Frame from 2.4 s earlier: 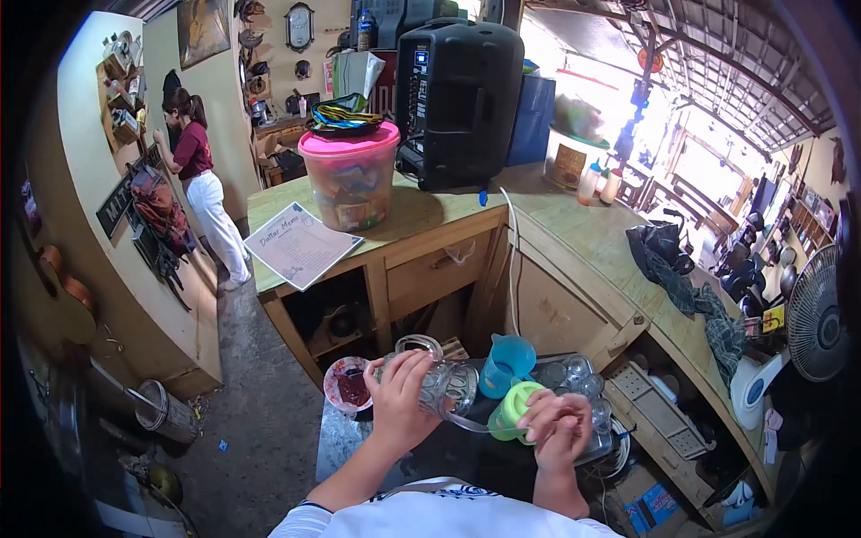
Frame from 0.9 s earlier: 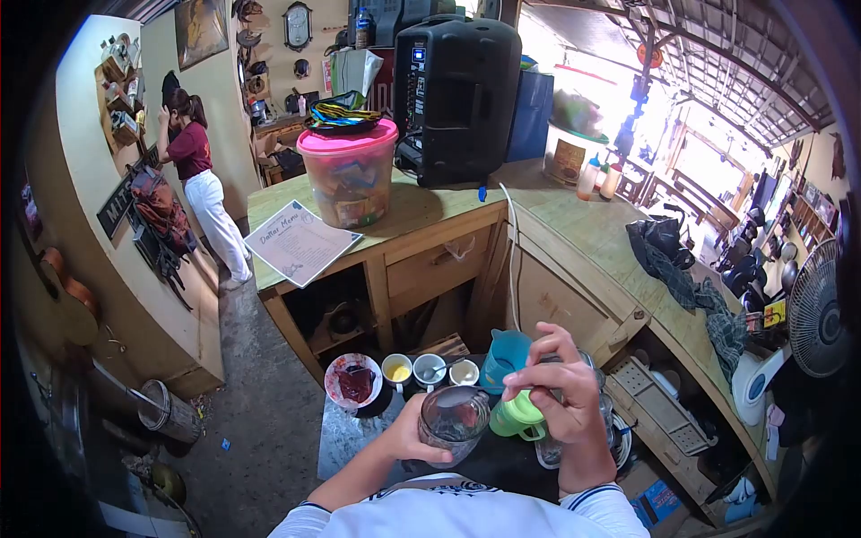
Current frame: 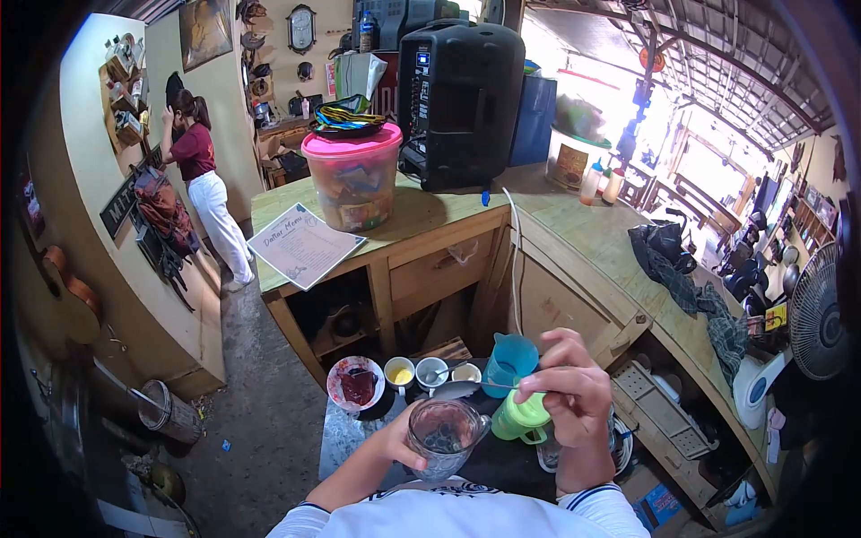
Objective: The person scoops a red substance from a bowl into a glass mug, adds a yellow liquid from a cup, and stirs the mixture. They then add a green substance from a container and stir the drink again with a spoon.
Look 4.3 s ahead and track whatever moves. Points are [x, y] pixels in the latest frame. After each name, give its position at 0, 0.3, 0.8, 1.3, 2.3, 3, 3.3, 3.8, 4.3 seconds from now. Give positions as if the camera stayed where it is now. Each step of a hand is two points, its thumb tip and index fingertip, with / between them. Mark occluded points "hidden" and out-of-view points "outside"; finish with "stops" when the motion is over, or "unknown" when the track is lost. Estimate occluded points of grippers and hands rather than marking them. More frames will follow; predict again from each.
clear glass mug: [441, 436] [448, 420] [452, 412] [446, 409] [434, 398] [432, 398] [429, 394] [430, 392] [445, 398]
metal spoon: [478, 386] [536, 355] [493, 396] [501, 391] [498, 418] [459, 445] [468, 430] [471, 407] [501, 395]
left hand: [416, 470]/[467, 417] [453, 460]/[453, 401] [463, 436]/[439, 382] [461, 436]/[436, 384] [452, 417]/[431, 377] [460, 409]/[420, 385] [455, 403]/[418, 377] [451, 400]/[420, 370] [462, 411]/[430, 371]
right hand: [531, 399]/[522, 383] [570, 417]/[563, 406] [574, 399]/[561, 390] [583, 412]/[571, 415] [514, 424]/[517, 409] [469, 455]/[449, 436] [482, 445]/[474, 432] [498, 411]/[492, 401] [508, 398]/[510, 389]

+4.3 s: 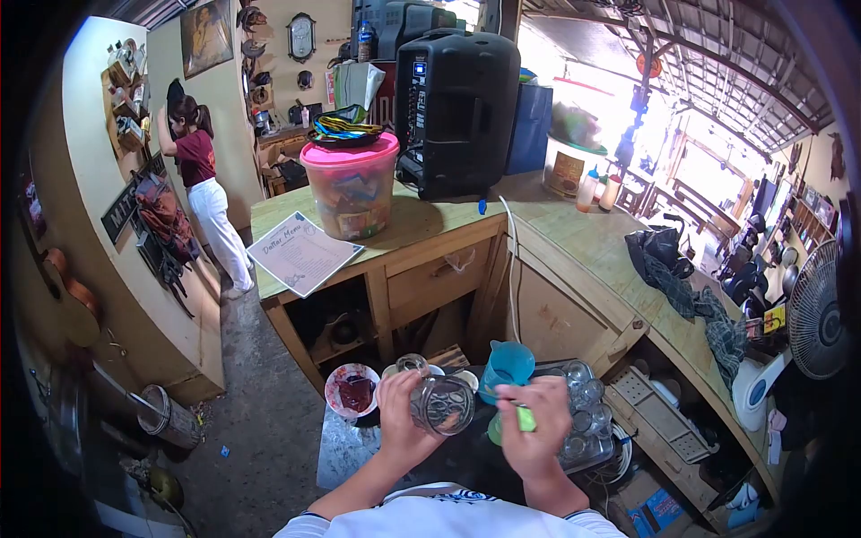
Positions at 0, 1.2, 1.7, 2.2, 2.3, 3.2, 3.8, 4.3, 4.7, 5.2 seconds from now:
clear glass mug: [439, 402] [448, 450] [444, 440] [451, 422] [453, 422] [449, 410] [432, 388] [431, 373] [432, 376] [440, 385]
metal spoon: [492, 399] [473, 396] [455, 418] [464, 419] [485, 411] [482, 422] [473, 430] [468, 401] [476, 396] [468, 413]
left hand: [456, 415]/[424, 376] [415, 472]/[472, 423] [425, 468]/[466, 413] [459, 456]/[451, 400] [460, 456]/[451, 399] [471, 423]/[423, 386] [463, 396]/[397, 404] [463, 383]/[418, 381] [457, 387]/[420, 374] [467, 397]/[404, 376]
right hand: [500, 402]/[501, 393] [515, 388]/[510, 372] [486, 408]/[477, 395] [489, 417]/[480, 403] [497, 428]/[491, 413] [494, 438]/[496, 422] [515, 441]/[501, 426] [505, 402]/[477, 398] [521, 392]/[496, 385] [489, 431]/[475, 417]

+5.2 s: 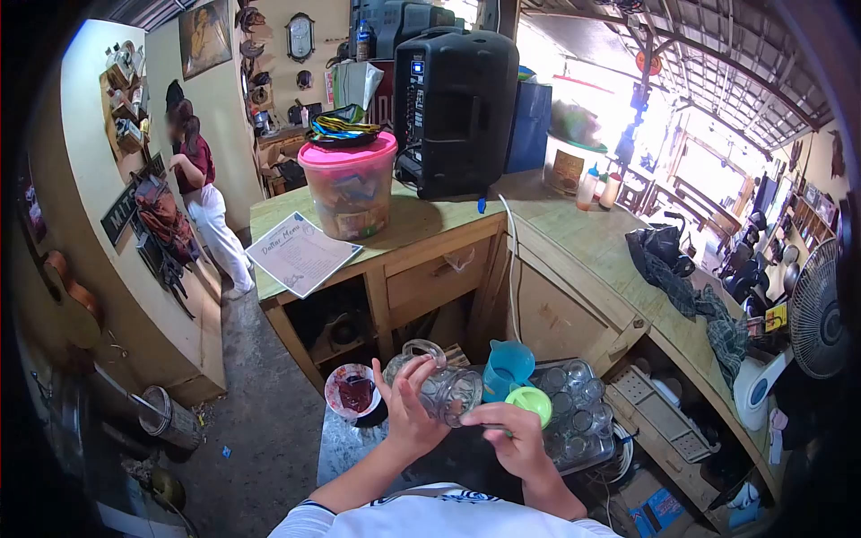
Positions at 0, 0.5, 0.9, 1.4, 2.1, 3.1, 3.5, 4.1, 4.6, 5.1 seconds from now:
clear glass mug: [437, 386] [437, 391] [445, 397] [449, 411] [449, 439] [441, 409] [409, 393] [425, 411] [438, 433] [440, 440]
metal spoon: [465, 414] [464, 420] [458, 408] [464, 412] [463, 424] [489, 424] [432, 431] [436, 429] [441, 422] [444, 429]
left hand: [465, 398]/[400, 378] [465, 407]/[403, 373] [464, 417]/[395, 366] [466, 440]/[397, 349] [444, 460]/[427, 355] [464, 422]/[396, 393] [436, 402]/[359, 414] [444, 428]/[371, 373] [435, 458]/[419, 359] [427, 467]/[439, 369]
right hand: [486, 433]/[473, 418] [465, 429]/[468, 416] [471, 417]/[466, 403] [484, 413]/[474, 404] [492, 419]/[473, 407] [503, 441]/[501, 420] [460, 458]/[448, 436] [445, 436]/[450, 425] [469, 413]/[457, 404] [446, 430]/[443, 425]

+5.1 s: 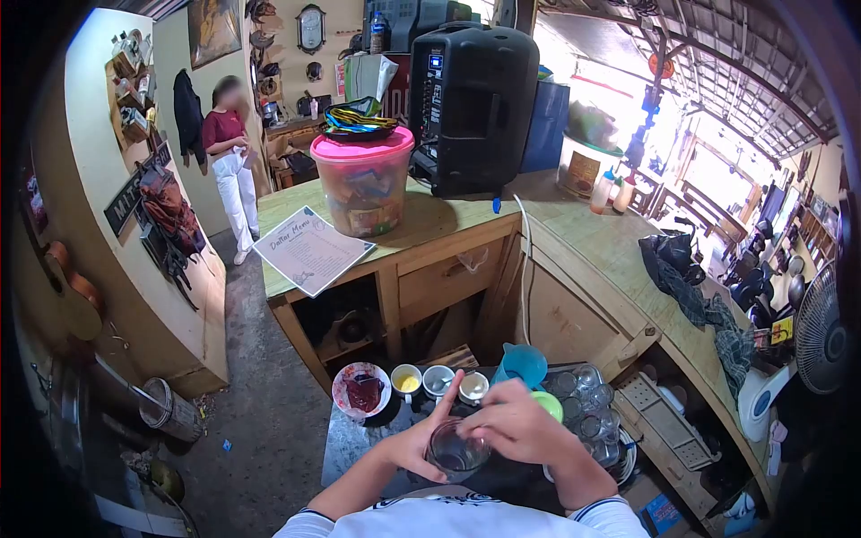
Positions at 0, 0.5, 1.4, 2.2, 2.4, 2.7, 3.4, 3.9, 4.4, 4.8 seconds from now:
clear glass mug: [456, 449] [470, 427] [452, 425] [447, 429] [454, 434] stops
metal spoon: [468, 443] [482, 437] [490, 426] [511, 412] [475, 407] [442, 414] [344, 403] [364, 427] hidden hidden
metal spoon: [448, 379] [448, 379] [448, 379] [448, 379] [448, 379] [448, 379] [448, 379] [448, 379] [449, 380] [481, 366]
left hand: [446, 479]/[458, 378] [477, 449]/[446, 382] [469, 444]/[424, 389] [453, 441]/[418, 405] [460, 433]/[459, 418] [440, 412]/[457, 414] [333, 393]/[332, 394] [430, 392]/[425, 371] [473, 377]/[475, 375] [488, 365]/[493, 359]
right hand: [469, 444]/[465, 438] [495, 436]/[491, 433] [542, 420]/[515, 424] [551, 417]/[535, 417] [513, 417]/[497, 416] [474, 425]/[459, 423] [511, 436]/[495, 433] [514, 441]/[500, 438] [532, 457]/[519, 451] [515, 441]/[506, 430]

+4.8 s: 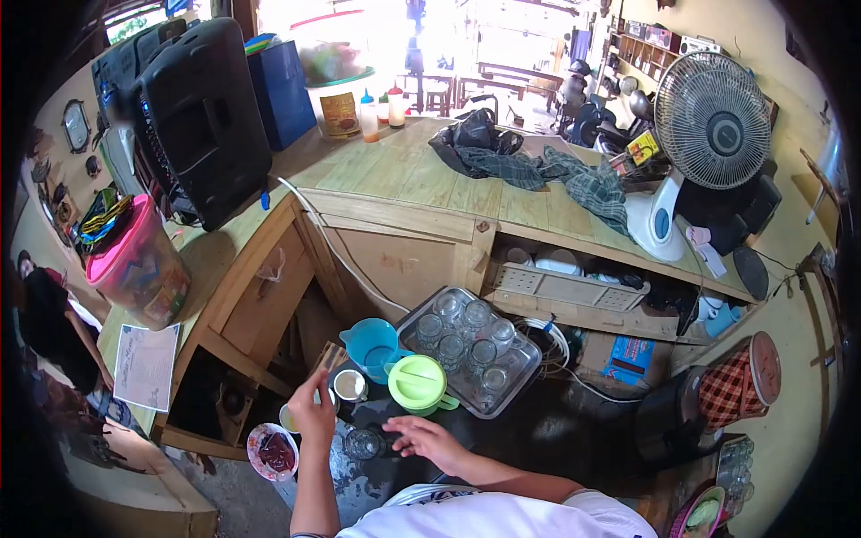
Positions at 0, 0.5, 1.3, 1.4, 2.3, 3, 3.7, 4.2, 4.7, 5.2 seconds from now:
metal spoon: [324, 377] [362, 419] [403, 439] [404, 439] [404, 442] [362, 449] [351, 465] [361, 442] [365, 458] [363, 454]
white cup of yellow liquid: [289, 418] [289, 418] [293, 416] [293, 416] [298, 423] [298, 444] [325, 457] [316, 458] [291, 466] [311, 463]
left hand: [321, 380]/[321, 371] [373, 432]/[367, 411] [312, 415]/[302, 418] [310, 418]/[300, 421] [297, 429]/[283, 435] [323, 469]/[261, 448] [347, 481]/[289, 463] [338, 475]/[287, 461] [313, 479]/[270, 471] [336, 482]/[283, 471]
right hand: [404, 429]/[390, 421] [372, 434]/[361, 414] [394, 439]/[388, 438] [395, 441]/[388, 440] [402, 444]/[395, 442] [417, 453]/[395, 443] [372, 471]/[362, 458] [385, 436]/[377, 424] [378, 463]/[371, 462] [414, 471]/[404, 463]

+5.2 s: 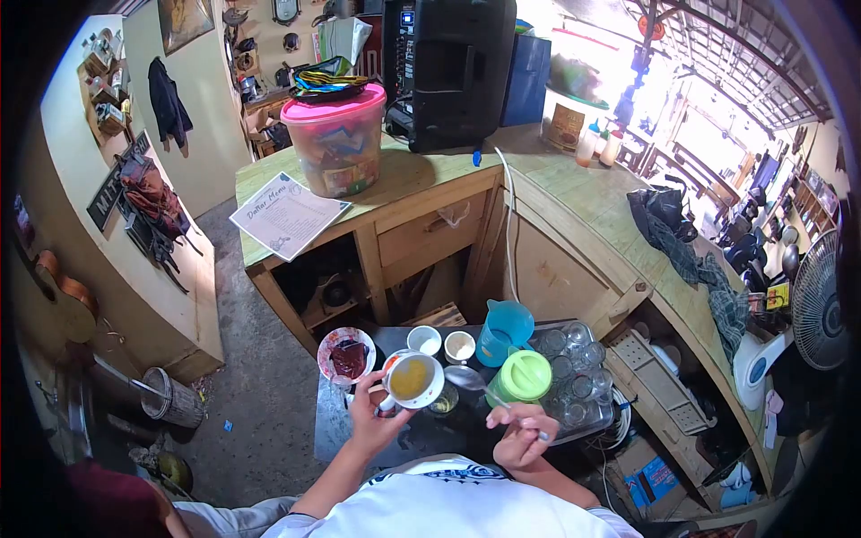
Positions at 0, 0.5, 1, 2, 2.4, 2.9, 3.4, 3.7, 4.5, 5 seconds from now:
metal spoon: [490, 394] [460, 408] [476, 389] [478, 408] [475, 415] [477, 412] [483, 387] [482, 388] [466, 391] [456, 397]
white cup of yellow liquid: [413, 381] [434, 390] [426, 385] [390, 346] [390, 351] [384, 378] [414, 373] [434, 382] [434, 389] [431, 389]
left hand: [417, 410]/[383, 372] [434, 417]/[402, 382] [431, 411]/[399, 375] [396, 359]/[387, 349] [400, 365]/[389, 361] [394, 393]/[376, 388] [414, 398]/[395, 388] [425, 410]/[414, 398] [425, 417]/[419, 407] [424, 414]/[417, 406]
right hand: [525, 429]/[524, 417] [480, 422]/[475, 409] [511, 397]/[503, 387] [489, 416]/[482, 412] [489, 419]/[481, 416] [493, 416]/[483, 413] [521, 406]/[506, 397] [520, 414]/[510, 404] [506, 393]/[492, 385] [484, 401]/[473, 392]

